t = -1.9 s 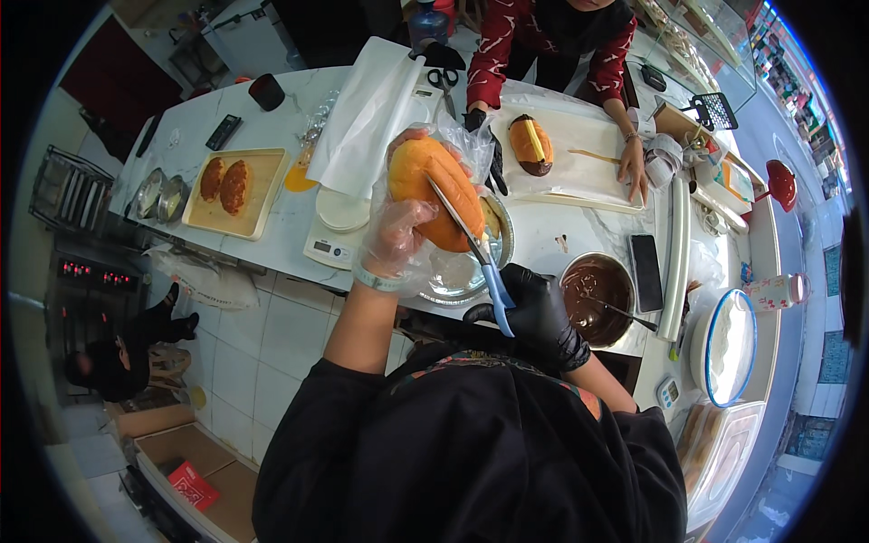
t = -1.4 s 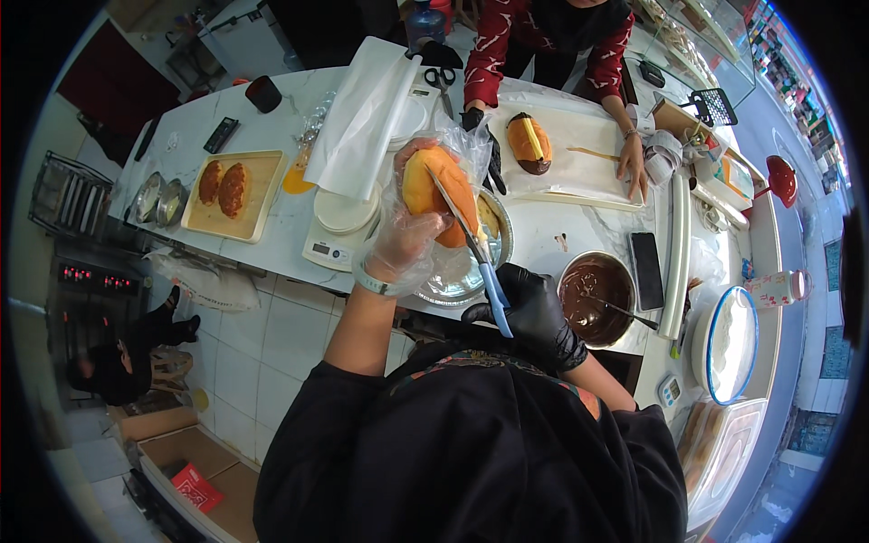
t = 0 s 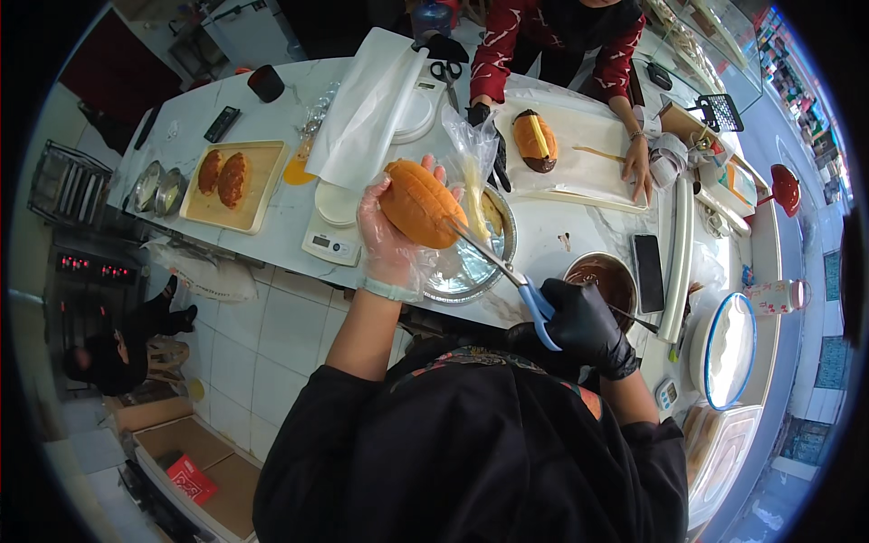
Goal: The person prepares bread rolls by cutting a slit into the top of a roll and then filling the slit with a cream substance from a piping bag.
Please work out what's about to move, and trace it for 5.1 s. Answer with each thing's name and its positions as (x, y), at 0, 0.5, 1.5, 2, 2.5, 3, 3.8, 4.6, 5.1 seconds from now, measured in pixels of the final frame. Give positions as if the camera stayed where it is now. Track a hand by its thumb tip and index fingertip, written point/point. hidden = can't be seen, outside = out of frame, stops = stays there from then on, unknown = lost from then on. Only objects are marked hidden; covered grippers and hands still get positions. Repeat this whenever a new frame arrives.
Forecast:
golden bread roll: (422, 204) (419, 212) (397, 221) (393, 237) (401, 209) (425, 211) (443, 236) stops
blue-handled scissors: (513, 276) (505, 293) (518, 276) (466, 284) stops
clear piping bag of cream: (471, 174) (471, 174) (471, 174) (471, 174) (439, 160) (538, 171) (508, 204) (564, 227) (611, 222)
thin strip of bread crust: hidden hidden (459, 229) (428, 213) stops
left hand: (389, 181)/(413, 159) (405, 211)/(414, 152) (367, 205)/(387, 180) (368, 225)/(389, 202) (390, 196)/(434, 173) (429, 185)/(444, 183) (520, 131)/(518, 137) (469, 182)/(427, 189) (448, 225)/(436, 212)
right hand: (526, 322)/(551, 307) (527, 339)/(532, 326) (528, 316)/(555, 299) (466, 266)/(481, 258) (458, 229)/(460, 215) (540, 168)/(522, 174) (495, 174)/(485, 198) (567, 197)/(560, 214) (620, 194)/(613, 206)

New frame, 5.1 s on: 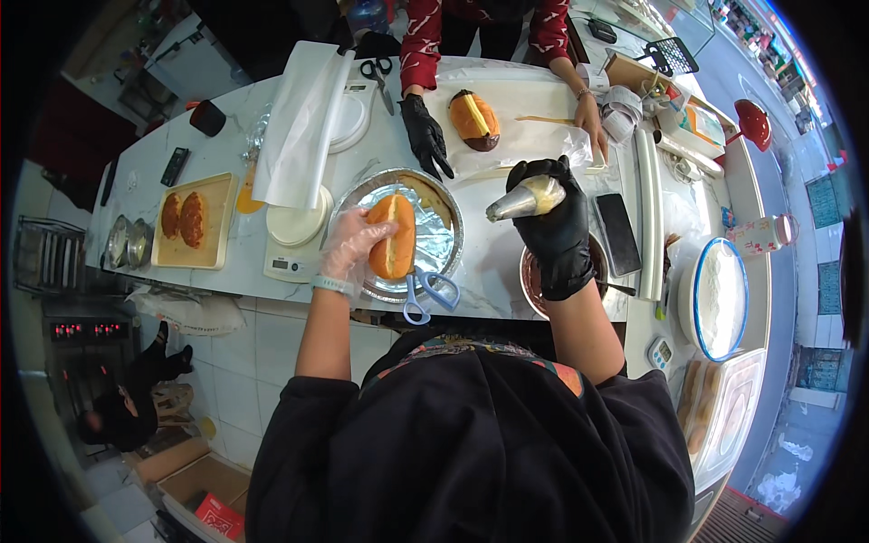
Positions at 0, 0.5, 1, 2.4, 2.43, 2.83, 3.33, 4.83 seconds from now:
golden bread roll: (391, 236) (407, 228) (420, 245) (407, 235) (407, 235) (398, 231) (392, 226) (374, 270)
clear piping bag of cream: (543, 194) (491, 191) (492, 135) (493, 164) (494, 165) (484, 187) (495, 207) (412, 196)
left hand: (396, 224)/(385, 212) (376, 214)/(413, 182) (399, 234)/(424, 180) (384, 223)/(410, 168) (384, 223)/(409, 167) (369, 221)/(395, 162) (361, 218)/(382, 159) (382, 176)/(373, 155)
right hand: (566, 160)/(558, 174) (509, 158)/(510, 198) (501, 120)/(481, 182) (493, 156)/(483, 216) (494, 158)/(484, 216) (494, 180)/(488, 240) (497, 202)/(488, 250) (441, 210)/(421, 240)

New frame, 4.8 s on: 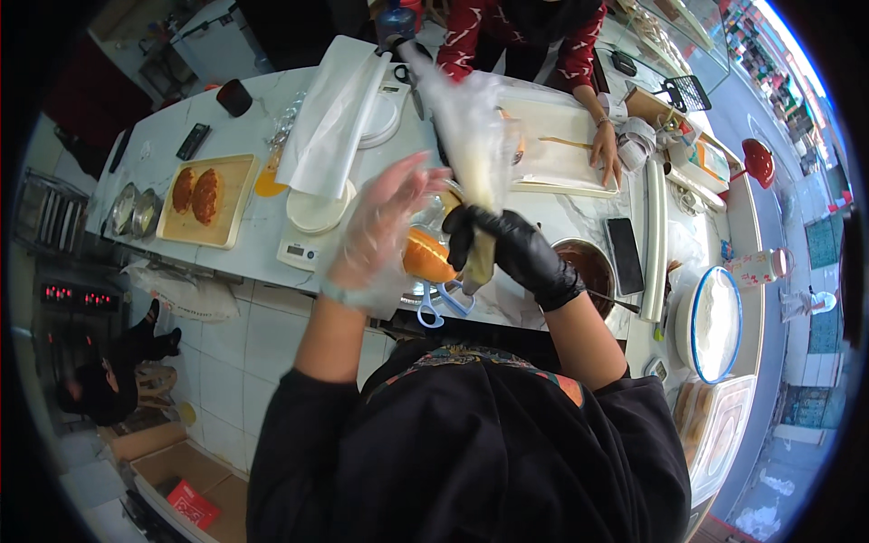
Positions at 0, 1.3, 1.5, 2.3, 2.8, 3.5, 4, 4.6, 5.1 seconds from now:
clear piping bag of cream: (479, 183) (438, 208) (480, 195) (546, 173) (523, 151) (538, 145) (546, 150) (554, 157) (565, 171)
left hand: (422, 171)/(408, 152) (444, 140)/(446, 111) (447, 182)/(454, 146) (412, 238)/(402, 237) (386, 230)/(418, 205) (414, 236)/(439, 207) (416, 232)/(439, 202) (412, 229)/(430, 193) (408, 229)/(426, 193)
right hand: (477, 210)/(452, 237) (441, 225)/(431, 238) (492, 215)/(474, 215) (533, 175)/(533, 201) (523, 139)/(510, 167) (512, 151)/(492, 198) (531, 153)/(505, 204) (542, 160)/(516, 213) (549, 174)/(520, 222)

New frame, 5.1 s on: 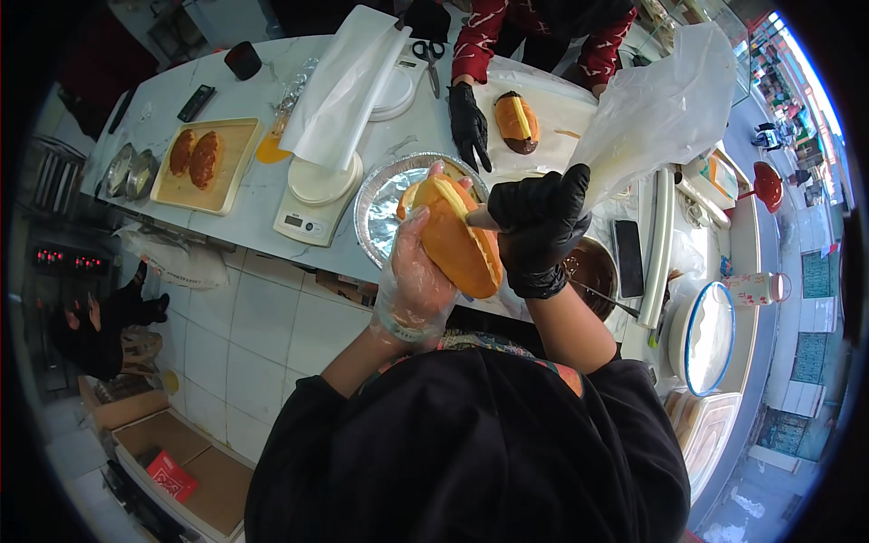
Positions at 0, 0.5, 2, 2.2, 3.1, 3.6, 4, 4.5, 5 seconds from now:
golden bread roll: (458, 238) (455, 237) (430, 213) (430, 213) (430, 213) (440, 214) stops
clear piping bag of cream: (593, 168) (596, 176) (463, 241) (445, 238) (503, 242) (525, 263) (509, 266) (502, 256) (494, 250)
left hand: (421, 207)/(443, 172) (418, 207)/(442, 170) (467, 205)/(493, 227) (468, 212)/(482, 221) (495, 268)/(499, 252) (447, 251)/(426, 213) (458, 248)/(470, 248) (466, 234)/(494, 235) (460, 219)/(481, 220)
right hand: (578, 169)/(541, 213) (581, 176)/(543, 220) (474, 203)/(459, 185) (491, 185)/(474, 188) (503, 186)/(488, 194) (511, 219)/(496, 233) (496, 235)/(487, 247) (484, 249)/(490, 226) (485, 245)/(481, 217)

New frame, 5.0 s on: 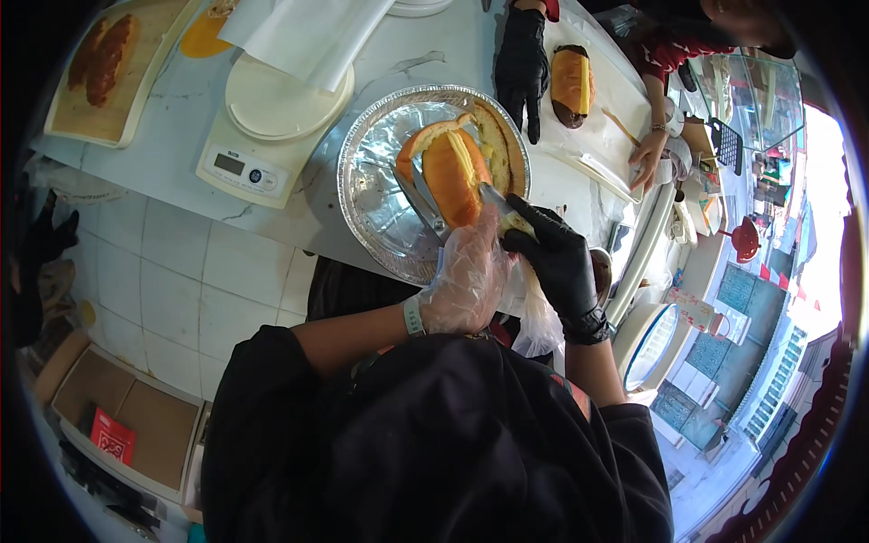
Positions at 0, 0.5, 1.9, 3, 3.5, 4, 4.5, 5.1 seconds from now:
clear piping bag of cream: (523, 258) (523, 259) (520, 265) (523, 273) (521, 250) (519, 268) (521, 273) (518, 285)
left hand: (491, 206)/(514, 210) (487, 198)/(505, 202) (486, 198)/(503, 203) (495, 208)/(506, 219) (507, 215)/(523, 219) (511, 218)/(527, 223) (504, 213)/(527, 227) (498, 218)/(517, 219)
right hand: (509, 243)/(511, 204) (511, 225)/(508, 195) (507, 219)/(503, 197) (509, 243)/(517, 206) (532, 262)/(531, 234) (520, 267)/(517, 256) (525, 259)/(534, 231) (509, 253)/(509, 213)

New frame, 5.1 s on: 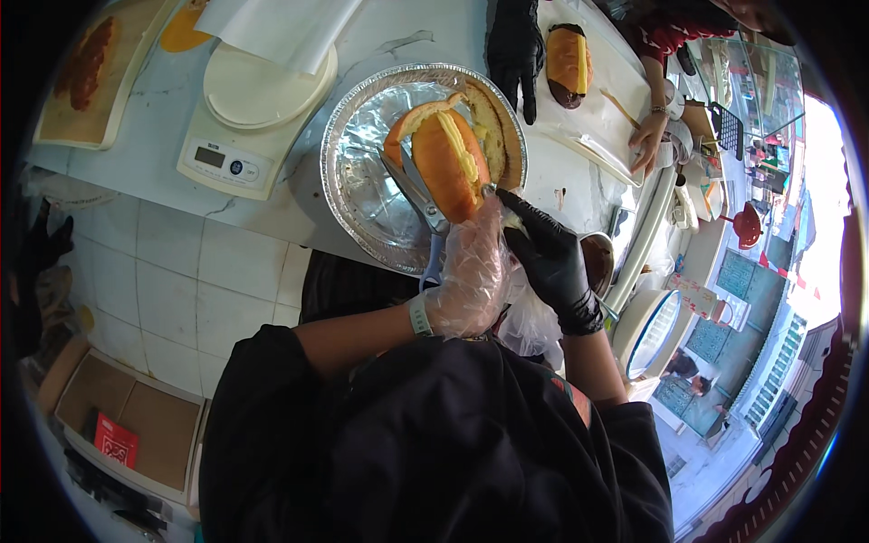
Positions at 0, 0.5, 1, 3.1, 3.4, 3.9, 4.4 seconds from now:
clear piping bag of cream: (516, 271) (515, 260) (515, 261) (524, 278) (528, 285) (516, 299) (521, 292)
left hand: (492, 201)/(513, 202) (509, 215)/(510, 196) (493, 201)/(505, 201) (494, 222)/(507, 227) (506, 221)/(531, 229) (486, 234)/(516, 248) (486, 226)/(502, 236)
right hand: (505, 238)/(505, 195) (506, 223)/(497, 188) (503, 223)/(493, 187) (507, 233)/(502, 216) (530, 261)/(525, 218) (520, 261)/(526, 233) (513, 245)/(509, 221)

